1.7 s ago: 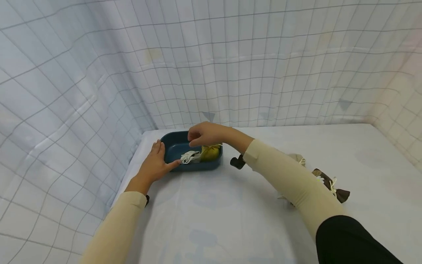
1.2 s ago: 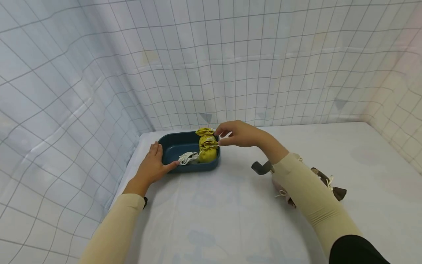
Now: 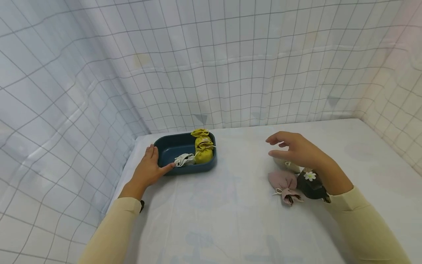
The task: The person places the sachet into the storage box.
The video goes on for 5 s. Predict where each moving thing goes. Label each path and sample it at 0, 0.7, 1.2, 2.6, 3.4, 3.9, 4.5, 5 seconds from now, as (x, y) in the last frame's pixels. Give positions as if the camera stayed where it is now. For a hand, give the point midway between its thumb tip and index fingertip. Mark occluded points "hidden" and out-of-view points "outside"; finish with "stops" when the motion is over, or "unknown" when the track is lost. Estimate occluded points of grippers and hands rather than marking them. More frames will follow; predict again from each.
pink drawstring sachet: (284, 185) (284, 185) (280, 184) (277, 179) (269, 170) (257, 162) (243, 149) (229, 141)
right hand: (261, 148) (274, 165) (271, 183) (272, 179) (264, 168) (253, 158) (238, 148) (225, 137)

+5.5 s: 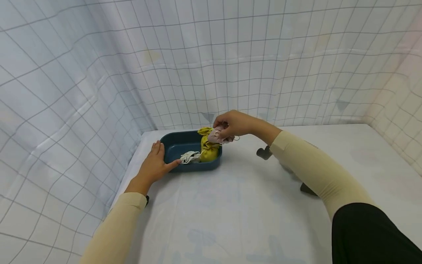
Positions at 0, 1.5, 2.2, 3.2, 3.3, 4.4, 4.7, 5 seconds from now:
pink drawstring sachet: (218, 136) (189, 144) (192, 147) stops
right hand: (210, 133) (177, 142) (182, 139) (253, 132) (259, 133) (283, 159) (284, 161) (283, 162)

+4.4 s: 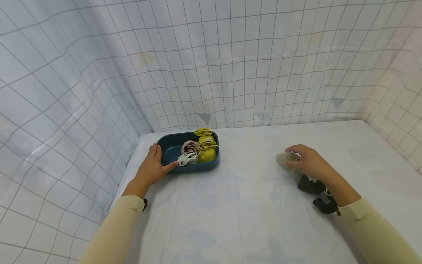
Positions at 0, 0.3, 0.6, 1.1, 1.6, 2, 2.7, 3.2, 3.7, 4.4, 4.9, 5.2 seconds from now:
beige drawstring sachet: (287, 160) (287, 160) (286, 161) (286, 160) (285, 161) (284, 160) (278, 155) (268, 148) (255, 141) (227, 134) (204, 132) (195, 130)
right hand: (279, 157) (280, 159) (279, 160) (279, 160) (278, 161) (278, 159) (273, 153) (263, 146) (250, 139) (222, 133) (198, 131) (189, 129)

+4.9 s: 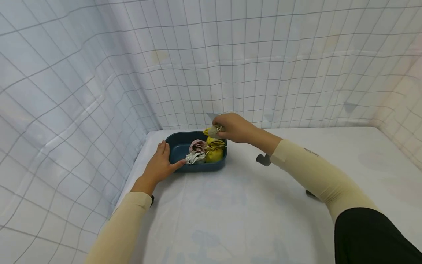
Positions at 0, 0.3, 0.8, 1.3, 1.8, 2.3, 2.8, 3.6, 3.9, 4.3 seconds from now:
beige drawstring sachet: (214, 132) (205, 129) (191, 132) (181, 137) (175, 144) (175, 150) (174, 154) stops
right hand: (208, 130) (198, 128) (184, 129) (173, 135) (168, 144) (168, 150) (170, 155) (172, 154) (175, 148) (196, 143)

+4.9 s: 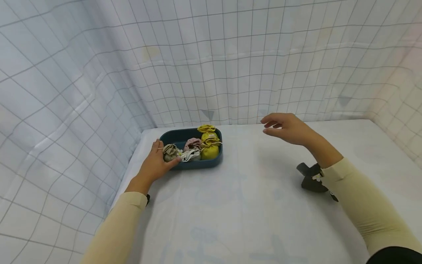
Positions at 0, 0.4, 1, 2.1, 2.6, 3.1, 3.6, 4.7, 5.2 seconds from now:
brown sachet with white flower: (315, 183) (315, 183) (315, 183) (321, 182) (318, 181) (315, 178) (312, 176) (297, 158) (284, 152)
right hand: (255, 128) (290, 134) (310, 154) (314, 173) (310, 174) (307, 172) (304, 170) (291, 155) (278, 148)

